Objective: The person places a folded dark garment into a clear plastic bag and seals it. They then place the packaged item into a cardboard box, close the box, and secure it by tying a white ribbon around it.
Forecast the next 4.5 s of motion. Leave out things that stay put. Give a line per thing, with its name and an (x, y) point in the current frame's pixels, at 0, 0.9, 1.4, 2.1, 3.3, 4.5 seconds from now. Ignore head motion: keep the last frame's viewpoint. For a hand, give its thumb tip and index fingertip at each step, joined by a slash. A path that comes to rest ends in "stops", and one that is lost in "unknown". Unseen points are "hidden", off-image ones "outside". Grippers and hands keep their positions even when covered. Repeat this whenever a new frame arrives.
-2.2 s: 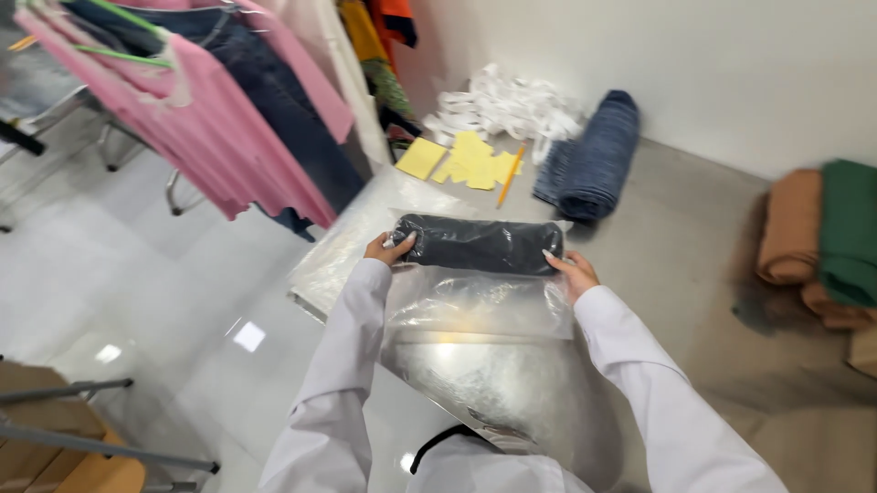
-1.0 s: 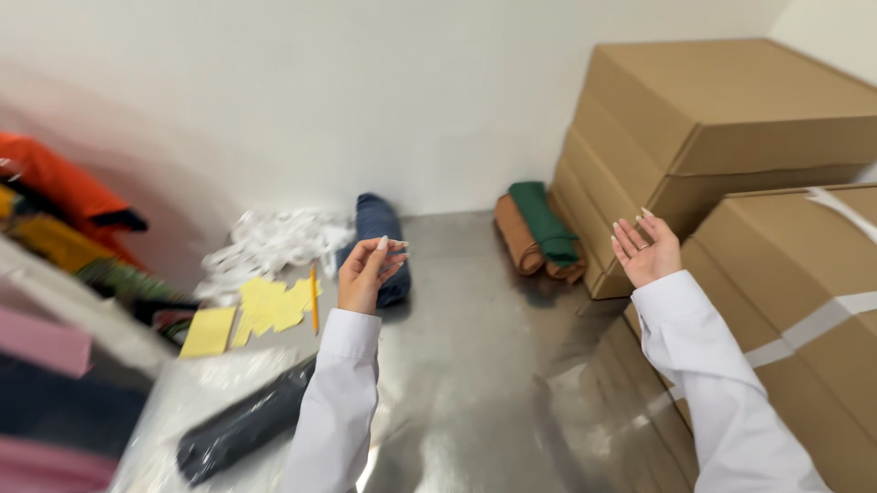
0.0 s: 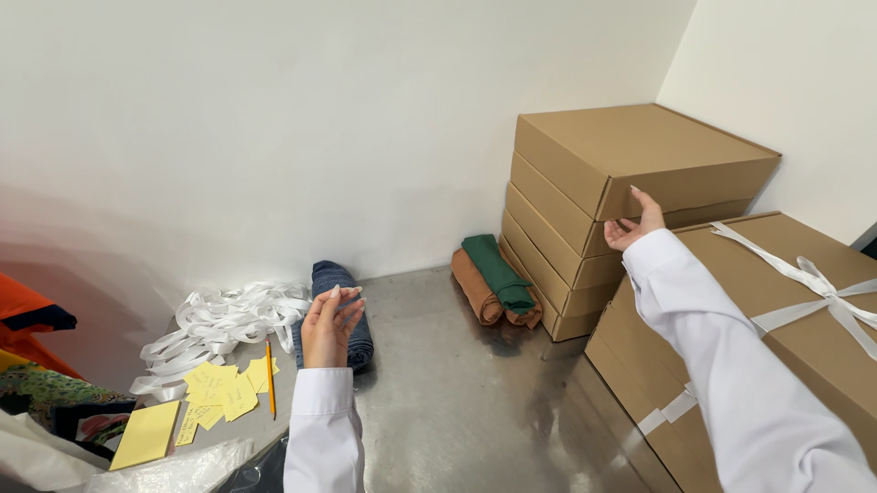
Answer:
flat cardboard box with hinged lid: (637, 157) (635, 127) (472, 236) (457, 357) (468, 392) (494, 408)
left hand: (338, 288)/(347, 290) (327, 305)/(333, 308) (396, 343)/(398, 323) (363, 408)/(368, 412) (356, 416)/(367, 423) (370, 433)/(371, 433)
right hand: (635, 187)/(622, 220) (586, 181)/(583, 191) (479, 363)/(483, 333) (578, 361)/(569, 374) (574, 397)/(580, 418) (624, 367)/(625, 358)

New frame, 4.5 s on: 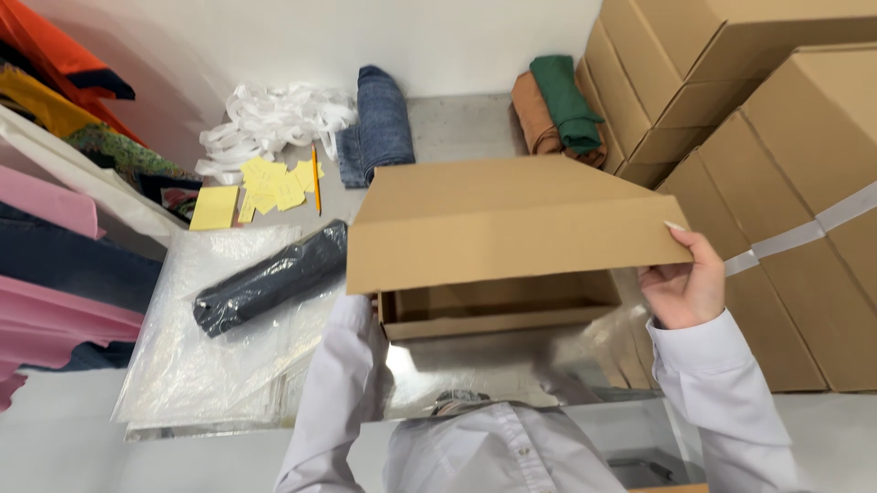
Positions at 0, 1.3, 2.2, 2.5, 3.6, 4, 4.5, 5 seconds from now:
dark rolled garment in clear plastic bag: (274, 282) (274, 282) (274, 282) (274, 282) (281, 250) (375, 190) (516, 226) (501, 203)
flat cardboard box with hinged lid: (504, 246) (481, 173) (497, 149) stops
left hand: (388, 255)/(391, 257) (380, 105)/(373, 114) (307, 268)/(307, 273) (261, 292)/(251, 300) (204, 280)/(195, 285) (282, 222)/(284, 230) (443, 221)/(437, 223) (448, 215)/(444, 205)
right hand: (671, 232)/(676, 223) (607, 48)/(606, 38) (406, 237)/(396, 227) (370, 254)/(365, 246) (311, 202)/(342, 207) (433, 165)/(441, 156) (575, 227)/(589, 216) (552, 192)/(561, 182)

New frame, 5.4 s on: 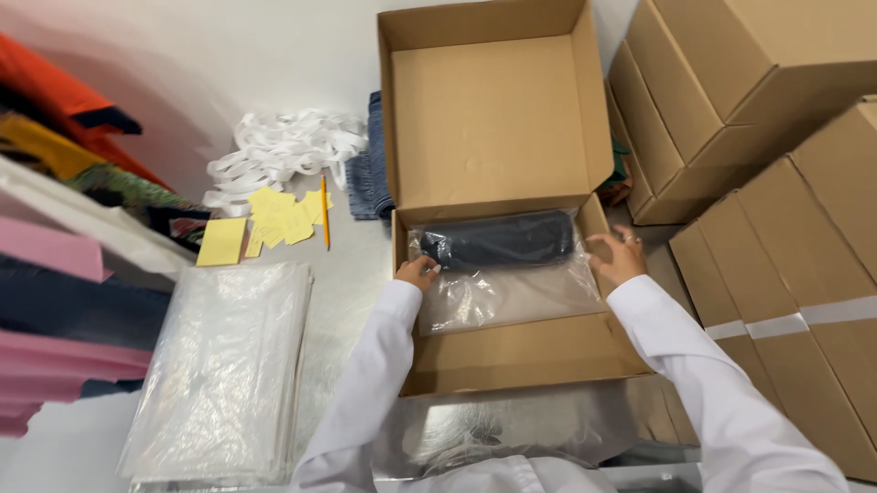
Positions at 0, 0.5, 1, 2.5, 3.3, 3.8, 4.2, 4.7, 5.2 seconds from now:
dark rolled garment in clear plastic bag: (499, 251) (494, 254) (498, 272) (498, 272) hidden hidden hidden hidden hidden
flat cardboard box with hinged lid: (500, 205) (500, 205) (497, 206) (535, 280) (508, 293) (509, 319) (506, 317) (503, 312) (502, 307)
left hand: (442, 267)/(437, 265) (447, 275)/(431, 256) (389, 179)/(377, 191) (412, 273)/(373, 205) (378, 340)/(391, 357) (396, 372)/(423, 374) (421, 384)/(421, 364) (397, 378)/(374, 367) (398, 374)/(383, 363)
right hand: (590, 258)/(590, 239) (582, 258)/(579, 242) (582, 257)/(580, 246) (735, 218)/(748, 179) (637, 320)/(645, 316) (654, 376)/(611, 358) (600, 390)/(601, 363) stops

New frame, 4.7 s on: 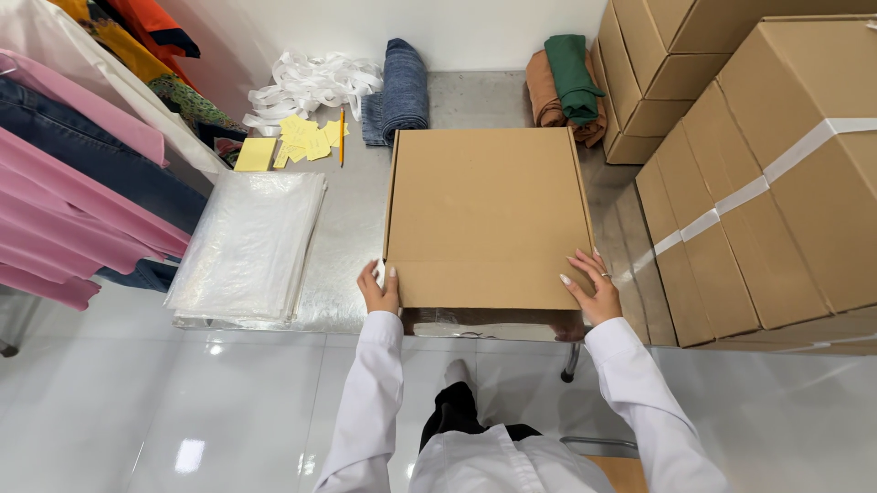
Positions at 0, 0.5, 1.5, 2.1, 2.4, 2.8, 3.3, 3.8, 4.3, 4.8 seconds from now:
flat cardboard box with hinged lid: (488, 219) (488, 218) (489, 214) (491, 195) stops
long white ribbon: hidden hidden hidden hidden hidden hidden hidden (373, 90) (350, 76) (360, 72)
left hand: (395, 269)/(377, 261) (396, 260)/(386, 259) (397, 269)/(387, 267) (404, 261)/(385, 252) (384, 216)/(380, 212) (324, 170)/(331, 173) (323, 113)/(331, 118) (375, 120)/(377, 109) (371, 104)/(367, 99) (359, 100)/(355, 85)
right hand: (561, 281)/(567, 259) (562, 279)/(566, 259) (548, 295)/(565, 257) (537, 280)/(565, 246) (494, 231)/(503, 205) (359, 180)/(363, 172) (377, 100)/(373, 94) (376, 87)/(377, 84) (359, 84)/(367, 78) (382, 73)/(377, 82)

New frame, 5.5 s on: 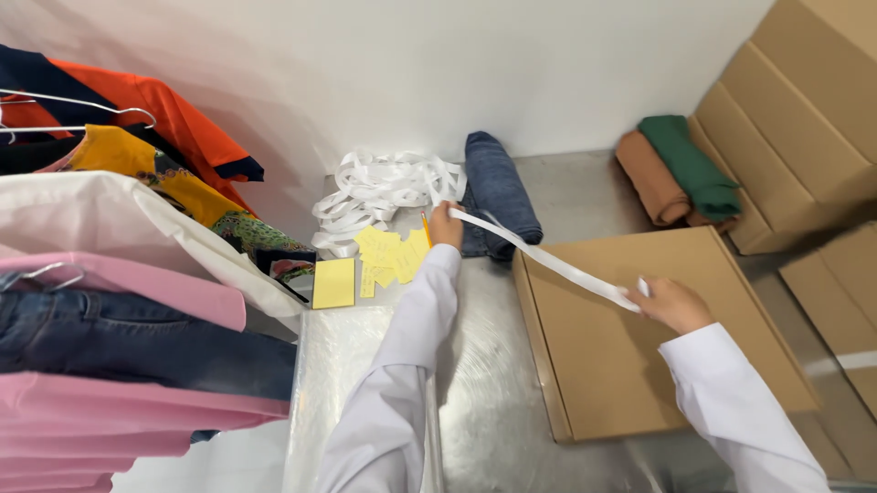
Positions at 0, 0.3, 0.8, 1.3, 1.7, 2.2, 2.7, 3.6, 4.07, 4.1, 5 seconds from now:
long white ribbon: (534, 253) (554, 277) (579, 357) (571, 436) (590, 439) outside outside outside outside outside outside
left hand: (454, 207)/(458, 207) (496, 217)/(530, 227) (556, 292)/(561, 294) (495, 363)/(455, 358) (505, 370)/(497, 370) outside outside outside outside outside (585, 470)/(580, 486)
right hand: (622, 290)/(645, 316) (617, 316)/(624, 305) (616, 382)/(628, 329) (692, 465)/(669, 454) (675, 440)/(653, 424) (644, 492)/(644, 485) outside outside outside outside outside

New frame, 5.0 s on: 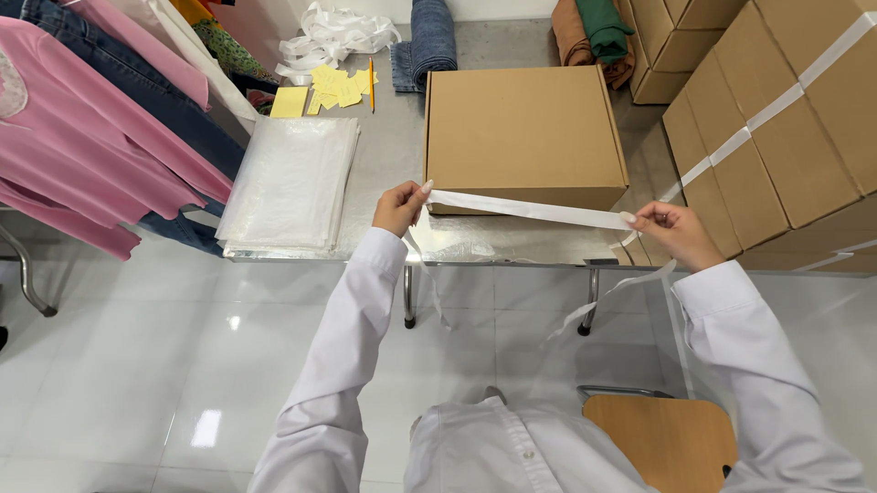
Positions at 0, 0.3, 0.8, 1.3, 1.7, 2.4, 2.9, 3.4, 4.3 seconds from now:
flat cardboard box with hinged lid: (523, 137) (523, 137) (523, 137) (523, 137) (523, 137) (523, 137) (506, 141) stops
long white ribbon: (528, 211) (527, 220) (518, 196) (512, 134) (514, 138) (505, 143) stops
left hand: (430, 186)/(428, 203) (431, 198)/(425, 213) (419, 195)/(407, 209) (422, 131)/(415, 140) (426, 133)/(421, 143) (414, 132)/(412, 143) (413, 137)/(411, 146) stops
right hand: (627, 217)/(631, 221) (626, 220)/(636, 228) (610, 184)/(617, 190) (607, 125)/(617, 129) (608, 128)/(612, 131) (601, 141)/(596, 144) (599, 145)/(597, 147) (599, 152)/(600, 153) (600, 154)/(601, 152)

